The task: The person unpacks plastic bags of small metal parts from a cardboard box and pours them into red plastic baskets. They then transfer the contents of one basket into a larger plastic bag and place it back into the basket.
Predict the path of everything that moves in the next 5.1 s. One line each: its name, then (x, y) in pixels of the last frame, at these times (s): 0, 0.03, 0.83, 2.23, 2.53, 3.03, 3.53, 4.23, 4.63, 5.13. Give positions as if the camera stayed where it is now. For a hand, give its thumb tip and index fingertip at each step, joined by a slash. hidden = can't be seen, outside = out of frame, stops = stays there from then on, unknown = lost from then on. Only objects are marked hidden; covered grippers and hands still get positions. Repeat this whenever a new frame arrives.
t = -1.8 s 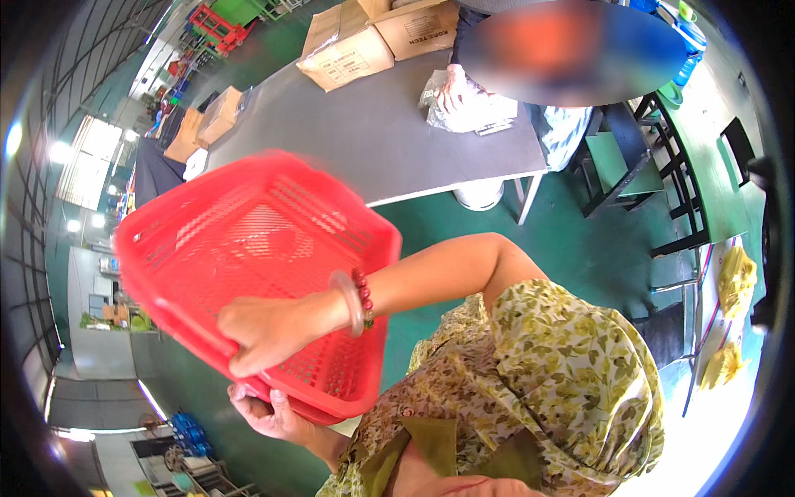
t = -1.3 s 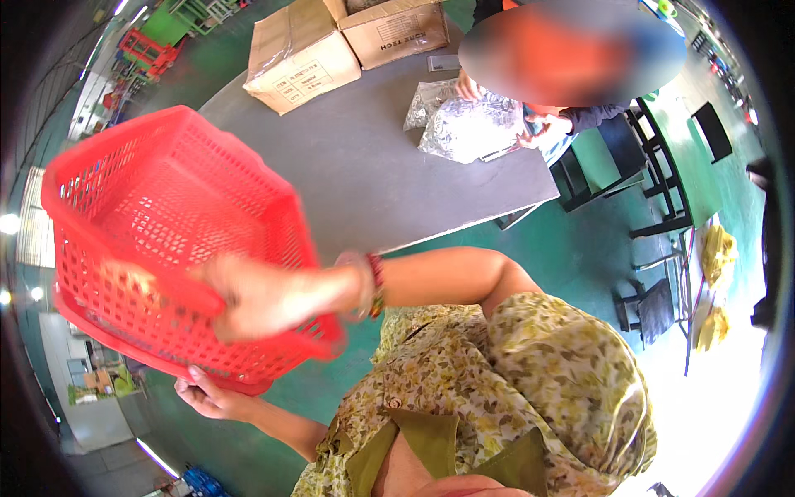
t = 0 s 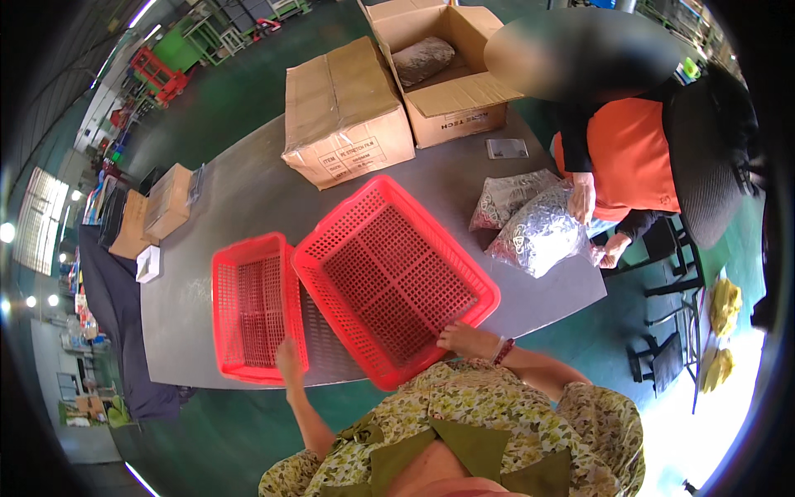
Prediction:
red plastic basket: (395, 281) (397, 281) (409, 265) (417, 264) (401, 270) (375, 267) (374, 263) (375, 261) (382, 260) (381, 255)
red plastic basket: (257, 308) (257, 308) (258, 308) (276, 296) (265, 288) stops
left hand: (289, 347)/(282, 339) (306, 341)/(296, 333) (360, 338)/(341, 317) (309, 306)/(294, 297) (345, 327)/(318, 317) (333, 347)/(325, 332) (343, 351)/(321, 327) (342, 354)/(321, 333) (347, 329)/(332, 313) (364, 338)/(348, 316)
right hand: (448, 354)/(437, 347) (451, 355)/(440, 348) (489, 321)/(496, 296) (482, 293)/(485, 283) (501, 281)/(525, 251) (504, 265)/(521, 234) (492, 289)/(508, 256) (504, 260)/(511, 227) (505, 272)/(517, 238) (503, 321)/(504, 305)

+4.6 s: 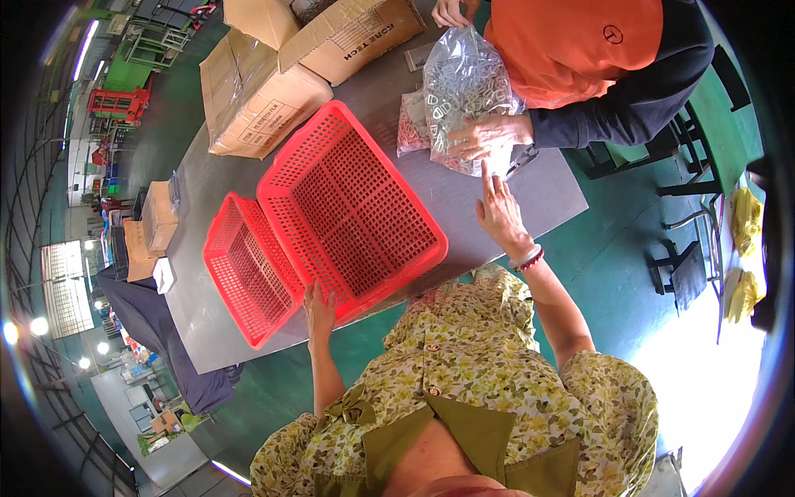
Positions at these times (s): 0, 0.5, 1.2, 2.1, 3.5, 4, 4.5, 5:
red plastic basket: (352, 211) (347, 208) (354, 211) (343, 215) (289, 176) stops
red plastic basket: (251, 270) (251, 270) (251, 270) (243, 272) (203, 197) stops
green and black wooden chair: (621, 155) (621, 155) (621, 155) (621, 155) (621, 155) (621, 155) (635, 70) (639, 76)
left hand: (332, 294)/(315, 280) (352, 297)/(331, 279) (341, 289)/(336, 280) (293, 254)/(273, 258) (526, 251)/(517, 234) (609, 119)/(587, 135) (612, 67)/(596, 78) (628, 79)/(620, 81)
right hand: (482, 201)/(487, 161) (491, 257)/(490, 238) (447, 237)/(454, 209) (486, 224)/(493, 197) (647, 322)/(646, 327) (649, 142)/(626, 159) (626, 137)/(614, 138) (639, 144)/(637, 149)

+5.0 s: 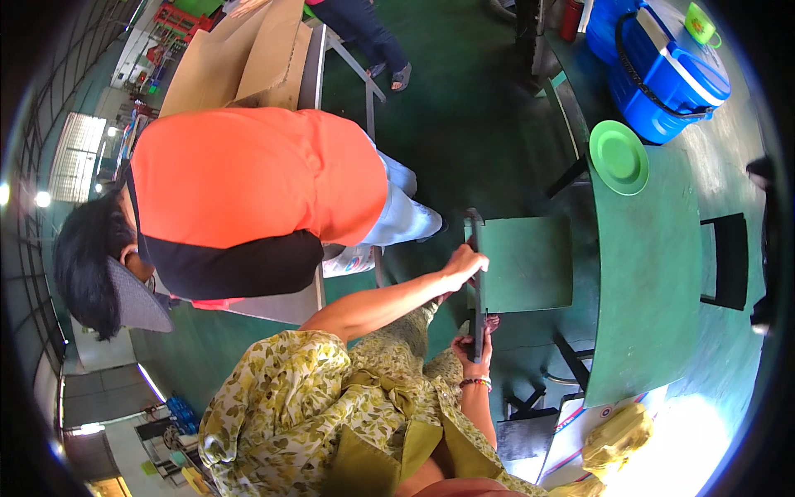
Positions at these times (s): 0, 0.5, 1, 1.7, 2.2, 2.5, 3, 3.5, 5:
green and black wooden chair: (512, 267) (547, 289) (543, 300) (435, 188) stops
clear plastic bag of metal parts: hidden hidden hidden (251, 58) (251, 58) (251, 58) (251, 58) (267, 64) (266, 83)
left hand: (485, 266)/(483, 261) (535, 286)/(529, 267) (554, 292)/(546, 282) (408, 23)/(413, 31) (268, 78)/(240, 83) (273, 85)/(265, 89) (282, 84)/(272, 85) (284, 81)/(272, 82) (284, 102)/(287, 93)
right hand: (491, 329)/(476, 333) (541, 344)/(530, 352) (555, 347)/(536, 359) (543, 174)/(558, 179) outside (300, 2)/(292, 5) (271, 47)/(270, 45) (283, 52)/(284, 54) (258, 81)/(272, 83)

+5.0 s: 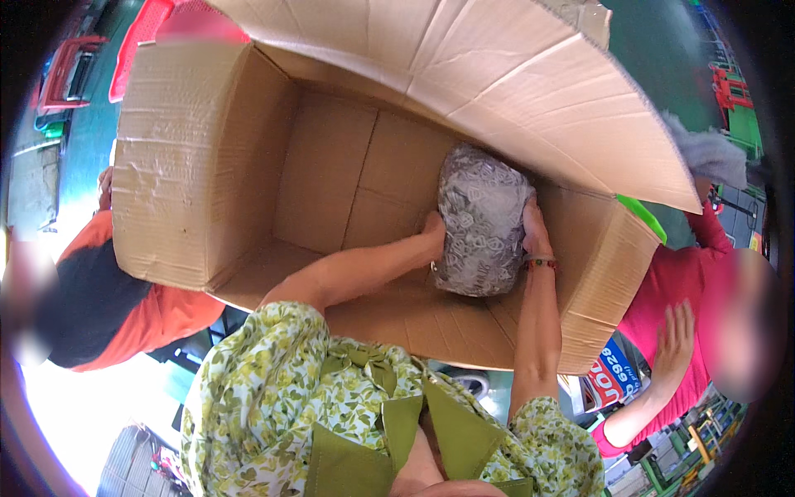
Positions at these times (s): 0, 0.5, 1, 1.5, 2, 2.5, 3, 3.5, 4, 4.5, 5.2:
clear plastic bag of metal parts: (482, 221) (488, 224) (439, 214) (446, 32) (181, 202) (55, 226) (48, 181) (73, 163) (102, 34) hidden outside
left hand: (443, 207)/(462, 215) (453, 178)/(474, 195) (404, 153)/(399, 167) (439, 476)/(211, 357) (194, 313)/(151, 280) (52, 282)/(61, 259) (24, 217)/(40, 188) (42, 179)/(70, 148) unknown
right hand: (530, 190)/(514, 196) (597, 114)/(543, 106) (587, 58)/(511, 46) (648, 11)/outside (276, 80)/(241, 96) (65, 140)/(69, 175) (78, 125)/(85, 135) (117, 151)/(121, 139) (142, 7)/(151, 6) outside outside

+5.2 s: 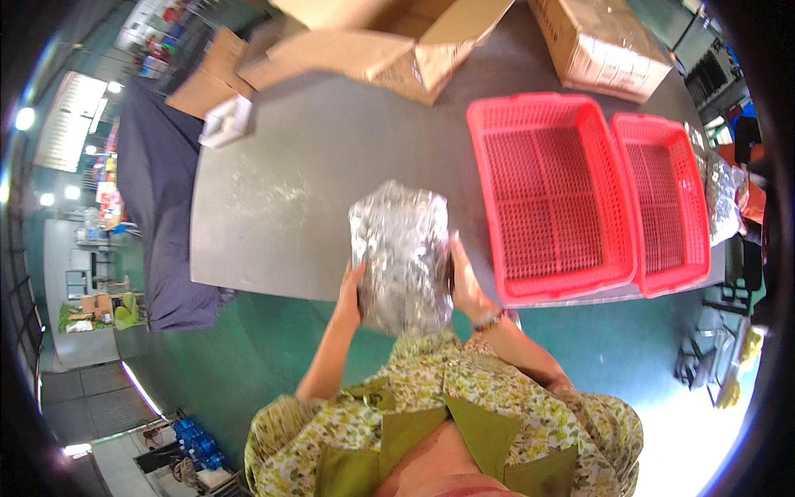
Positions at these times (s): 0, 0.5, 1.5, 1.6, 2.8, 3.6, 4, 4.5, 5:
clear plastic bag of metal parts: (401, 258) (421, 234) (409, 227) (410, 228) (407, 226) (397, 228) (407, 250) (405, 247) (396, 245)
left hand: (361, 264)/(369, 255) (400, 234)/(387, 209) (416, 220)/(421, 219) (416, 222)/(420, 219) (421, 195)/(418, 190) (400, 216)/(399, 208) (383, 233)/(380, 231) (388, 219)/(395, 218) (372, 229)/(378, 211)
right hand: (456, 236)/(428, 244) (477, 232)/(468, 232) (412, 279)/(425, 261) (410, 280)/(423, 263) (406, 286)/(403, 276) (399, 287)/(397, 280) (424, 300)/(424, 296) (416, 296)/(414, 291) (400, 282)/(402, 277)

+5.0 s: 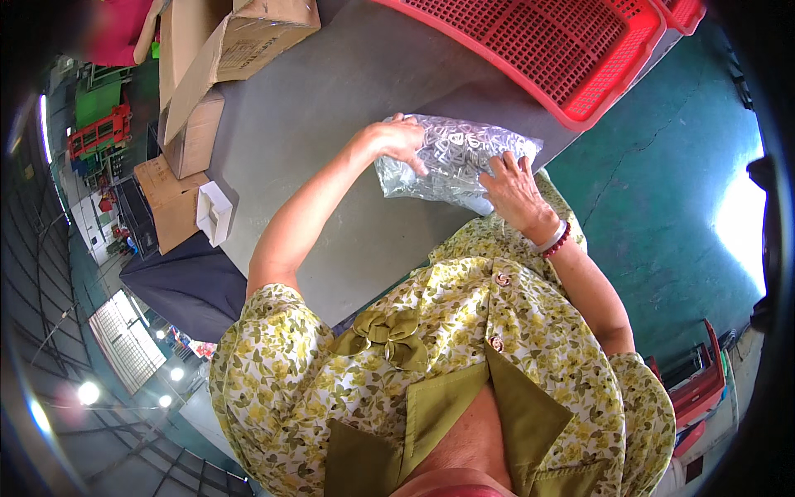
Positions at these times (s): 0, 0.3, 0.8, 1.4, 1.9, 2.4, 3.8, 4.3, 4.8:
clear plastic bag of metal parts: (456, 162) (448, 163) (441, 177) (435, 185) (437, 178) (433, 166) (459, 130) (454, 130) (462, 116)
strip of clear tape: hidden hidden hidden hidden hidden (380, 204) (439, 220) (408, 221) (438, 196)
left hand: (420, 169)/(408, 147) (416, 148)/(401, 143) (388, 149)/(384, 153) (407, 158)/(388, 160) (363, 174)/(360, 177) (364, 213)/(372, 203) (453, 252)/(459, 254) (392, 244)/(376, 231) (435, 209)/(436, 218)
right hand: (492, 193)/(490, 187) (486, 195)/(479, 190) (467, 218)/(464, 215) (463, 225)/(462, 220) (477, 218)/(472, 211) (504, 191)/(498, 178) (411, 105)/(415, 96) (404, 98)/(409, 92) (401, 80)/(410, 69)

